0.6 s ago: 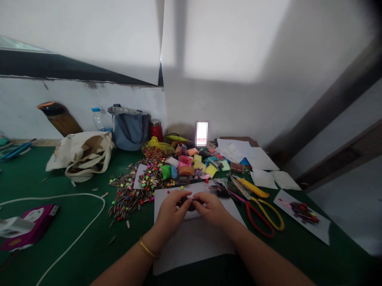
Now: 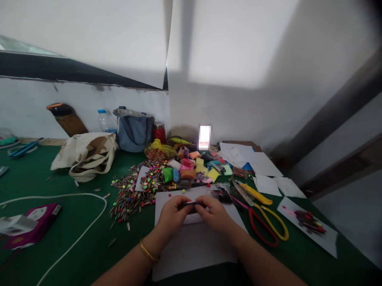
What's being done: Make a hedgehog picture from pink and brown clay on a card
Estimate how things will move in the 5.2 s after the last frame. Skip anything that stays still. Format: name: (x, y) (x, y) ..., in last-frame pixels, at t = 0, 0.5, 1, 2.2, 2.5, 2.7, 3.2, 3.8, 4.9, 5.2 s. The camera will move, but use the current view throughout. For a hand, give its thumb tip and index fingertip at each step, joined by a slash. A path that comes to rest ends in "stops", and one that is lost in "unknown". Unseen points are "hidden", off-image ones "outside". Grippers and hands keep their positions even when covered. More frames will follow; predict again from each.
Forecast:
left hand: (193, 206)/(192, 204) (194, 205)/(192, 207) (192, 202)/(191, 205) (183, 202)/(184, 198) (186, 212)/(187, 202) (187, 207)/(189, 200) (189, 207)/(191, 206) (186, 204)/(189, 202) (189, 206)/(189, 196) (191, 206)/(193, 203)
right hand: (196, 208)/(193, 208) (194, 209)/(192, 211) (195, 210)/(195, 211) (200, 200)/(197, 201) (196, 203)/(192, 206) (195, 204)/(189, 203) (197, 203)/(196, 204) (196, 203)/(195, 204) (199, 201)/(197, 201) (196, 206)/(193, 205)

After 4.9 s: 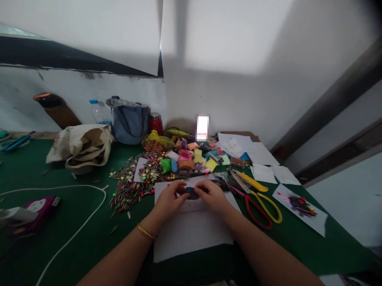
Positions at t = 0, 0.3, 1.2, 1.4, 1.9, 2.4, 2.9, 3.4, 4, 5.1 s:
dark brown clay piece: (191, 193) (191, 198) (193, 200) (194, 201) (193, 199) (193, 193) stops
left hand: (187, 194)/(186, 185) (189, 193)/(191, 191) (190, 196)/(192, 194) (191, 197)/(192, 193) (190, 195)/(191, 194) (188, 192)/(189, 192) (190, 192)/(190, 194) (186, 189)/(188, 191) (180, 192)/(183, 190) (187, 200)/(183, 198)
right hand: (196, 189)/(195, 189) (193, 194)/(191, 193) (194, 194)/(192, 197) (194, 192)/(192, 196) (194, 192)/(193, 195) (192, 194)/(191, 193) (194, 194)/(191, 194) (195, 192)/(192, 192) (193, 194)/(191, 195) (199, 195)/(193, 189)

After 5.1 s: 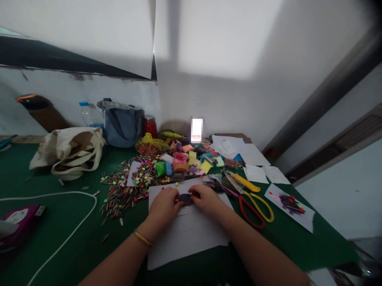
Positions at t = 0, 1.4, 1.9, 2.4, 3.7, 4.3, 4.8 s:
left hand: (181, 203)/(178, 201) (181, 203)/(178, 201) (183, 204)/(179, 201) (180, 201)/(183, 193) stops
right hand: (193, 197)/(188, 192) (190, 203)/(186, 192) (190, 201)/(187, 193) (195, 195)/(190, 190) (195, 195)/(187, 192) (201, 200)/(190, 196) (200, 203)/(192, 201)

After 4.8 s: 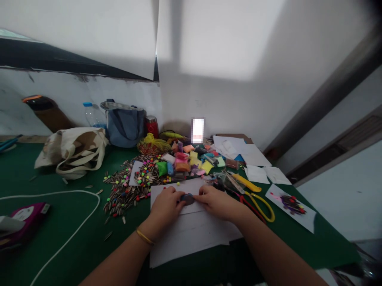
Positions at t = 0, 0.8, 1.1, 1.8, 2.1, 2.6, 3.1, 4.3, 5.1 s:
left hand: (184, 202)/(185, 195) (184, 202)/(185, 196) (184, 202)/(185, 197) (184, 202)/(185, 195) (183, 200)/(186, 194) (181, 210)/(185, 196) (178, 204)/(183, 193) stops
right hand: (201, 202)/(193, 200) (204, 205)/(192, 199) (206, 204)/(192, 198) (202, 206)/(191, 203) (198, 208)/(188, 204) (192, 211)/(183, 206) (191, 210)/(180, 205) (189, 204)/(180, 200) (197, 196)/(186, 191)

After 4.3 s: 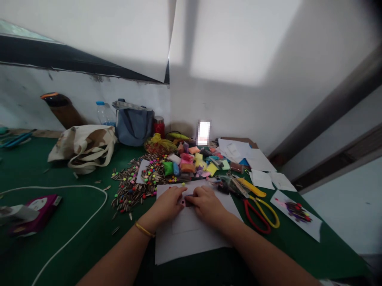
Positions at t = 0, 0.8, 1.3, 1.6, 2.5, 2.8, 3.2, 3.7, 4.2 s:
left hand: (183, 204)/(188, 189) (183, 204)/(189, 200) (183, 204)/(190, 198) (185, 203)/(191, 197) (192, 209)/(192, 195) (192, 209)/(192, 196) (184, 212)/(187, 196) (185, 213)/(187, 197) (184, 213)/(186, 203)
right hand: (195, 204)/(185, 199) (202, 197)/(191, 191) (201, 199)/(189, 192) (201, 199)/(190, 192) (208, 200)/(196, 190) (207, 201)/(194, 194) (202, 203)/(189, 194) (197, 205)/(185, 195) (202, 201)/(192, 191)

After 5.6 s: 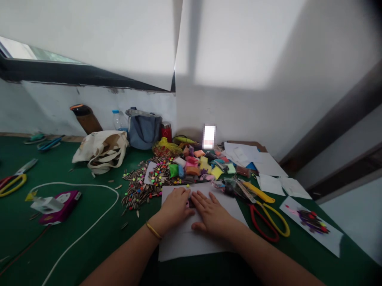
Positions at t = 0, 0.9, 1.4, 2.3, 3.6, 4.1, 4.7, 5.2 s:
left hand: (192, 212)/(192, 194) (180, 189)/(182, 187) (182, 192)/(184, 189) (192, 219)/(196, 193) (194, 217)/(195, 190) (194, 216)/(195, 190) (192, 217)/(198, 200) (198, 218)/(201, 200)
right hand: (191, 228)/(191, 198) (196, 208)/(195, 190) (196, 209)/(194, 192) (197, 215)/(195, 190) (197, 215)/(190, 207) (196, 214)/(190, 208) (201, 207)/(195, 199) (202, 206)/(198, 196)

